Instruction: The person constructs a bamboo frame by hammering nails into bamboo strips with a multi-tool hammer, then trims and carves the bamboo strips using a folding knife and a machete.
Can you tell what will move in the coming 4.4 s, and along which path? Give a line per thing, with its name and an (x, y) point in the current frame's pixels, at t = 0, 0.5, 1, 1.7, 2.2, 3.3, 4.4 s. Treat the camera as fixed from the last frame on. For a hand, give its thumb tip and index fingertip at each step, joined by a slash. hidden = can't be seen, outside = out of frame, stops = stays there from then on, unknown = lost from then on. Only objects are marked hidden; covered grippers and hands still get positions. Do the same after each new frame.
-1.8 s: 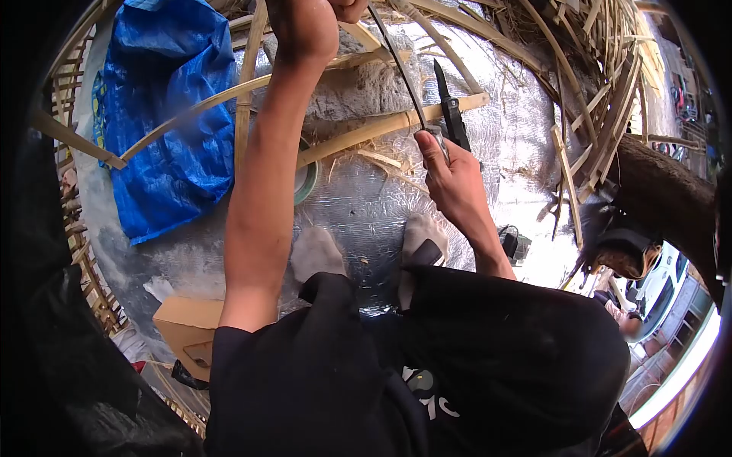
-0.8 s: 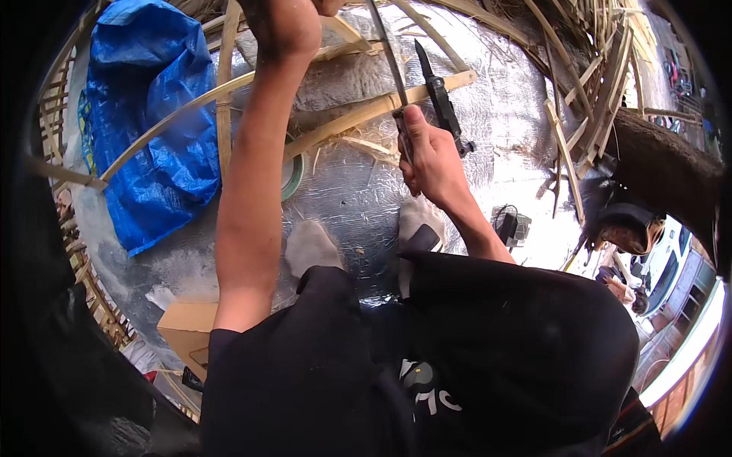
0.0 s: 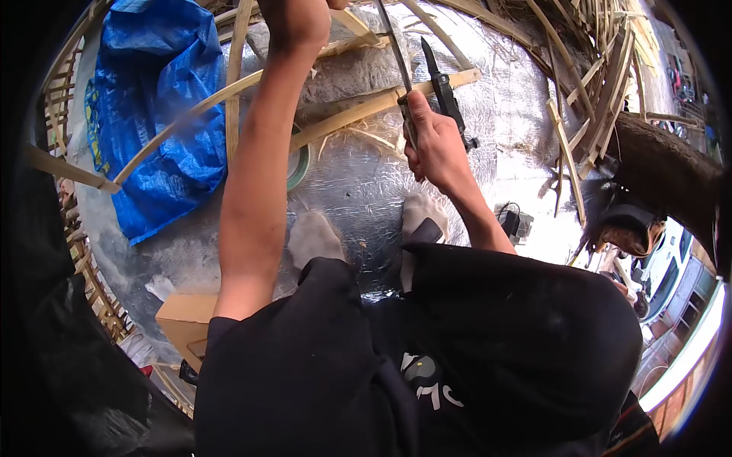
machete: (395, 46) (468, 17) (382, 48) (388, 49) (540, 18) (380, 41) (479, 32)
triangular bamboo frame: (189, 114) (184, 117) (196, 121) (197, 124) (189, 128) (199, 124) (197, 131)
right hand: (414, 91)/(414, 144) (491, 74)/(459, 132) (396, 96)/(421, 128) (403, 91)/(405, 143) (559, 77)/(473, 113) (397, 91)/(405, 129) (504, 73)/(450, 132)

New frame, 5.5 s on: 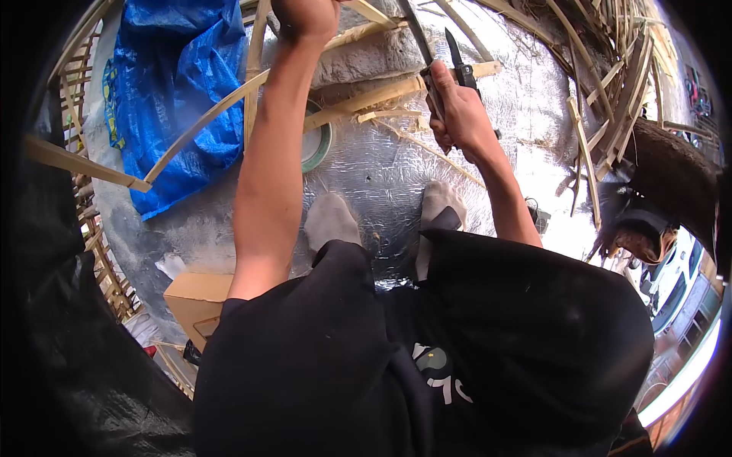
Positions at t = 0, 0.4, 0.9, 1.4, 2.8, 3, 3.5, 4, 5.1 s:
machete: (416, 30) outside outside outside outside outside outside outside outside
triangular bamboo frame: (220, 107) (211, 53) (198, 113) (209, 115) (197, 123) (196, 126) (213, 134) (215, 136) (212, 159)
right hand: (437, 65)/(439, 117) (465, 47)/(451, 101) outside/(454, 69) (392, 20)/(412, 79) (394, 15)/(415, 73) outside/(423, 48) (397, 7)/(418, 65) (396, 14)/(416, 75) (384, 15)/(436, 63)

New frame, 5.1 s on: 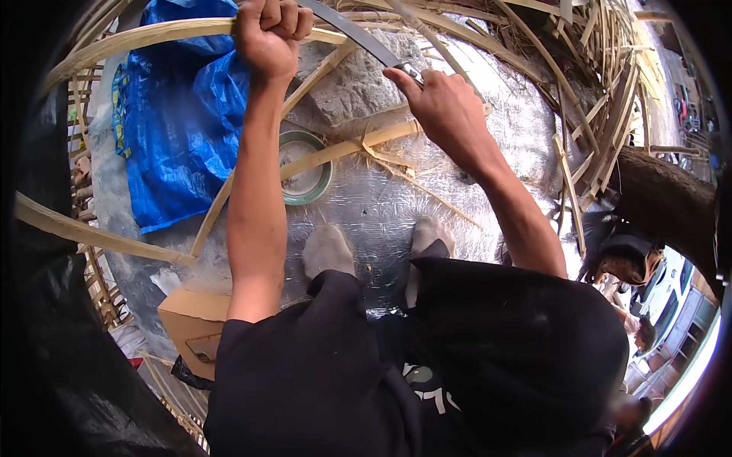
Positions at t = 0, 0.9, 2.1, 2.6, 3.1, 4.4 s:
machete: (366, 41) (369, 28) (367, 38) outside (369, 37) (448, 65)
triangular bamboo frame: (228, 185) (228, 189) (228, 212) (173, 54) (179, 44) (305, 126)
left hand: outside/(252, 30) (236, 2)/(243, 39) outside/(257, 33) outside/(262, 42) outside/(258, 40) (318, 143)/(280, 126)
right hand: (390, 65)/(433, 110) (407, 58)/(454, 108) (396, 66)/(428, 123) (431, 29)/(455, 86) (399, 70)/(435, 118) (455, 123)/(468, 159)

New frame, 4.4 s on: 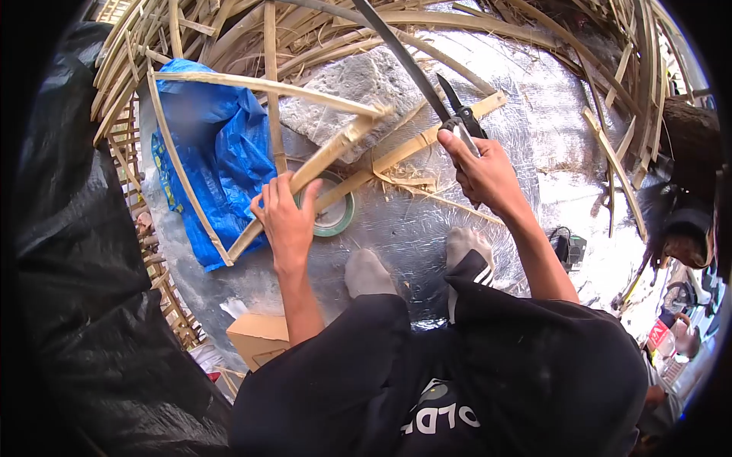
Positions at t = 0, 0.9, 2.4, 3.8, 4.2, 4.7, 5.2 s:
machete: (416, 75) (418, 67) (368, 86) (381, 94) (389, 101) (390, 77) (385, 78)
triangular bamboo frame: (309, 171) (236, 116) (249, 113) (223, 133) (246, 148) (242, 155) (242, 160)
left hand: (323, 184)/(288, 176) (220, 108)/(160, 146) (249, 103)/(218, 142) (207, 137)/(177, 182) (244, 150)/(213, 183) (246, 155)/(216, 185) (248, 159)/(217, 190)
right hand: (441, 137)/(467, 171) (467, 143)/(486, 185) (391, 129)/(407, 174) (416, 143)/(429, 195) (423, 147)/(433, 200) (412, 110)/(406, 174) (400, 106)/(397, 169)

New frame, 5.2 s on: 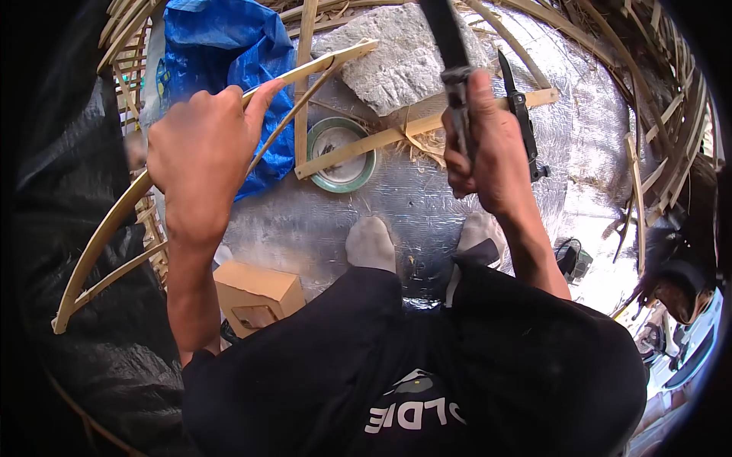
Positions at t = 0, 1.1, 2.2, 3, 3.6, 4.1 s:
machete: (448, 37) (526, 41) (544, 63) stops
triangular bamboo frame: (263, 89) (119, 148) (144, 157) (104, 177) (310, 101) (330, 103)
grey stone block: (395, 59) (395, 59) (386, 19) (388, 8) (396, 50) (396, 50)
left hand: (271, 89)/(224, 122) (105, 161)/(111, 222) (131, 165)/(134, 223) (98, 197)/(114, 257) (304, 104)/(293, 95) (332, 107)/(318, 112)
right hand: (485, 72)/(455, 140) (493, 112)/(541, 69) (417, 55)/outside (395, 66)/outside (517, 143)/(543, 137) (513, 180)/(551, 168)

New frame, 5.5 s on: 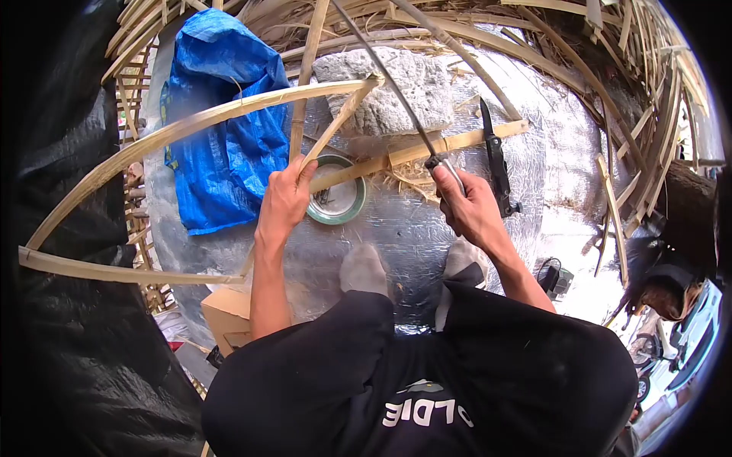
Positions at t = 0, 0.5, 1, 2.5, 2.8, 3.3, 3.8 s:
machete: (403, 101) (479, 61) (432, 68) (388, 107) (392, 121) (391, 112) (382, 101)
triangular bamboo frame: (311, 158) (228, 149) (237, 176) (253, 225) (242, 212) (246, 215) (243, 232)
left hand: (314, 162)/(307, 170) (313, 163)/(308, 165) (305, 168)/(300, 169) (294, 179)/(298, 170) stops
right hand: (435, 172)/(443, 204) (489, 123)/(469, 163) (459, 122)/(456, 175) (418, 144)/(433, 192) (413, 158)/(426, 185) (415, 152)/(431, 188) (413, 156)/(428, 193)

